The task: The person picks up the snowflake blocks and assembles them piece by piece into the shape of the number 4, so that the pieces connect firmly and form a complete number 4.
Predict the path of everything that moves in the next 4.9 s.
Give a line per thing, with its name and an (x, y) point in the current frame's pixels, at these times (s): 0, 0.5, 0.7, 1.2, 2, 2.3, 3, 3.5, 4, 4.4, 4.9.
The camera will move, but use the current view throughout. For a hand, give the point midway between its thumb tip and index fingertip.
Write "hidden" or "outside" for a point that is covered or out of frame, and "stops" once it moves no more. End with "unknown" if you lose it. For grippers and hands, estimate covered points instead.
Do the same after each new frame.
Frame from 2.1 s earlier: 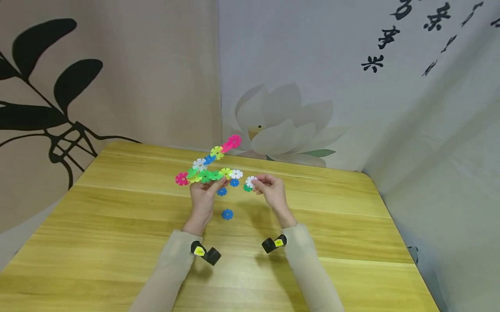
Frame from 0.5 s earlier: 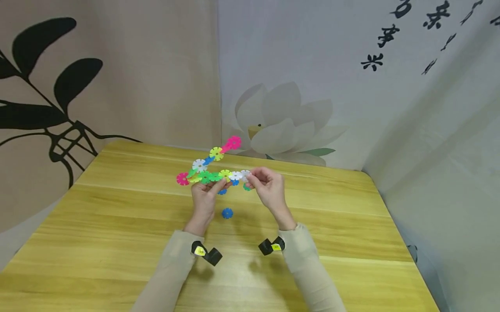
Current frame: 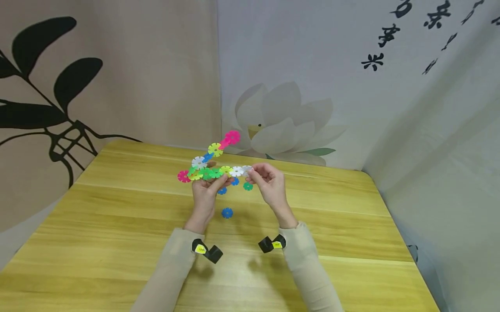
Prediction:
multicolored snowflake block assembly: (206, 173) (210, 179) (210, 181) (208, 180) (204, 178) (204, 176) (208, 177) (212, 178) (213, 178) (215, 180) (217, 181)
white snowflake block: (247, 171) (250, 168) (249, 167) (244, 163) (238, 159) (237, 159) (242, 161) (246, 163) (247, 162) (247, 164) (250, 167)
blue snowflake block: (227, 212) (227, 212) (227, 212) (227, 212) (227, 213) (229, 215) (236, 199) (239, 179) (238, 175) (240, 178) (241, 181)
right hand: (245, 171) (247, 167) (247, 166) (247, 162) (221, 215) (223, 217) (233, 197) (238, 182) (236, 181) (235, 181) (235, 185)

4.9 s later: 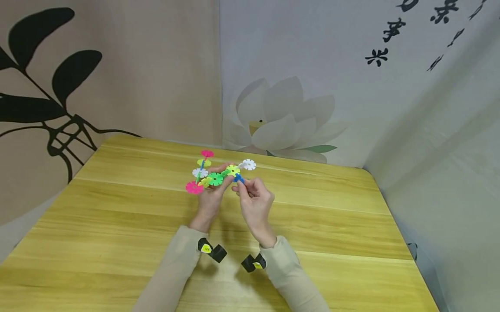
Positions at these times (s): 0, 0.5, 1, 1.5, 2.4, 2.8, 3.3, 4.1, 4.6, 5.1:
blue snowflake block: (240, 179) (242, 179) (244, 178) (247, 179) (243, 175) (245, 175) (246, 172) (232, 171) stops
left hand: (227, 171) (228, 170) (230, 168) (232, 169) (230, 165) (231, 167) (231, 165) (221, 163) stops
right hand: (235, 183) (236, 184) (237, 182) (240, 183) (237, 180) (240, 180) (240, 176) (245, 179) (243, 186) (246, 185)

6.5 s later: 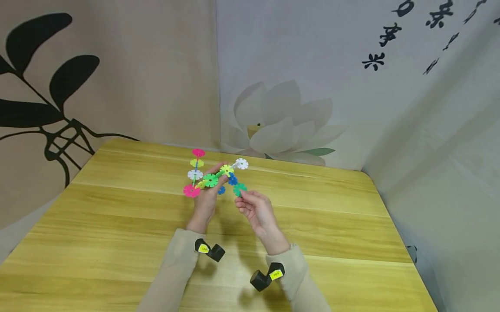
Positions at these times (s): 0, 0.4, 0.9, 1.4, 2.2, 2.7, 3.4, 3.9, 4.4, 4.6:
multicolored snowflake block assembly: (210, 180) (209, 180) (208, 180) (210, 181) (209, 179) (210, 180) (218, 182) (221, 179) (209, 177) (206, 175)
white snowflake block: (241, 164) (241, 163) (240, 163) (242, 164) (245, 162) (248, 168) (258, 175) (260, 181) (250, 175) (247, 174)
blue snowflake block: (232, 177) (230, 177) (230, 177) (232, 178) (232, 179) (234, 182) (239, 188) (239, 187) (231, 183) (227, 182)
green snowflake block: (240, 190) (238, 189) (237, 189) (237, 188) (237, 188) (237, 192) (240, 199) (237, 197) (231, 189) (227, 188)
left hand: (221, 169) (220, 169) (220, 168) (221, 170) (222, 169) (224, 171) (230, 179) (233, 183) (223, 179) (218, 177)

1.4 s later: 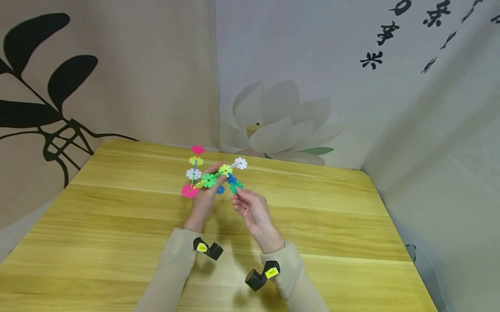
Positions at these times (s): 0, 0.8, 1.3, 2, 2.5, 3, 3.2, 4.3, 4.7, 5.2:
multicolored snowflake block assembly: (209, 180) (208, 179) (209, 179) (217, 181) (219, 178) (207, 176) (204, 175) stops
white snowflake block: (241, 164) (244, 162) (246, 167) (257, 174) (258, 180) (249, 174) (246, 174) stops
blue snowflake block: (230, 178) (231, 178) (232, 181) (238, 187) (238, 187) (229, 182) (226, 182) stops
green snowflake block: (236, 187) (235, 188) (235, 192) (239, 199) (236, 196) (229, 188) (225, 188) stops
blue snowflake block: (234, 180) (234, 180) (234, 180) (234, 180) (234, 180) (234, 180) (234, 180) (234, 181) (239, 184) (257, 177)
left hand: (220, 169) (221, 168) (223, 171) (229, 179) (232, 183) (221, 178) (217, 177) stops
right hand: (232, 191) (231, 193) (236, 185) (231, 186) (233, 189) (235, 187) (237, 184) (230, 183) (238, 183) (256, 176)

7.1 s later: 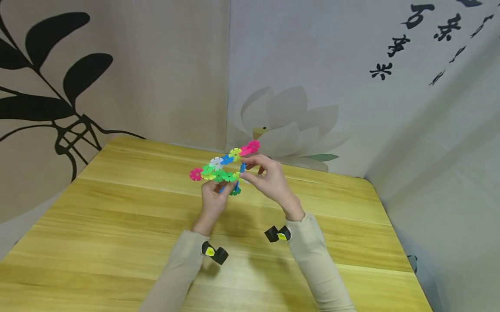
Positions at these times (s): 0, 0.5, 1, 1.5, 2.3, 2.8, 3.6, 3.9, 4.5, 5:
multicolored snowflake block assembly: (217, 175) (218, 176) (219, 179) (222, 180) (228, 183) (227, 185) (212, 173) (208, 173) (213, 182) (213, 182)
white snowflake block: hidden hidden hidden (257, 190) (263, 194) (262, 198) (253, 177) (249, 177) (254, 185) (255, 184)
blue snowflake block: (237, 185) (237, 188) (237, 189) (240, 191) (245, 195) (243, 198) (232, 184) (228, 183) (233, 193) (234, 192)
green snowflake block: (235, 191) (236, 194) (236, 197) (238, 199) (243, 203) (240, 207) (231, 192) (227, 192) (231, 201) (233, 201)
blue snowflake block: (243, 168) (243, 171) (243, 173) (246, 174) (253, 176) (250, 182) (235, 166) (230, 165) (235, 173) (237, 173)
left hand: (231, 180) (232, 182) (232, 184) (235, 185) (240, 190) (237, 193) (226, 179) (222, 177) (225, 186) (227, 186)
right hand: (236, 169) (237, 174) (236, 177) (240, 176) (245, 180) (244, 185) (254, 165) (235, 183) (223, 199) (222, 197)

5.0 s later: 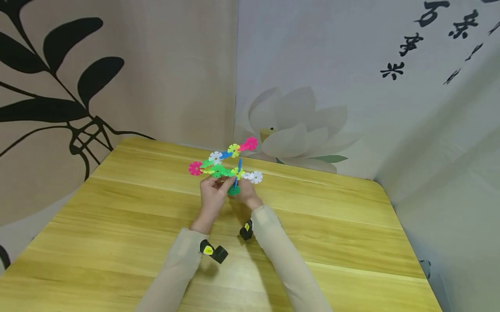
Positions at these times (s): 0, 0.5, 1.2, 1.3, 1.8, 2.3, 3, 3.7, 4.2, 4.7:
multicolored snowflake block assembly: (217, 172) (218, 172) (225, 174) (228, 174) (231, 175) (231, 176) (230, 175) (236, 175) (250, 182) (253, 194)
white snowflake block: (257, 177) (257, 178) (263, 182) (264, 183) (267, 185) (267, 186) (268, 183) (275, 182) (286, 189) (289, 199)
blue snowflake block: (236, 183) (237, 184) (242, 185) (244, 185) (247, 188) (247, 189) (249, 186) (254, 187) (267, 194) (270, 204)
green snowflake block: (234, 191) (235, 192) (239, 193) (241, 193) (244, 195) (244, 195) (246, 194) (251, 196) (265, 203) (269, 213)
blue snowflake block: (240, 165) (241, 165) (248, 170) (250, 171) (254, 173) (254, 174) (253, 170) (258, 172) (270, 179) (272, 189)
blue snowflake block: hidden (238, 197) (270, 167) (270, 165) (261, 162) (257, 165) (255, 161) (260, 161) (272, 168) (274, 180)
left hand: (230, 176) (231, 177) (237, 181) (238, 182) (241, 183) (241, 183) (242, 181) (247, 182) (241, 195) (248, 174)
right hand: (227, 188) (233, 192) (267, 166) (268, 163) (260, 159) (255, 162) (261, 167) (257, 181) (269, 188) (272, 198)

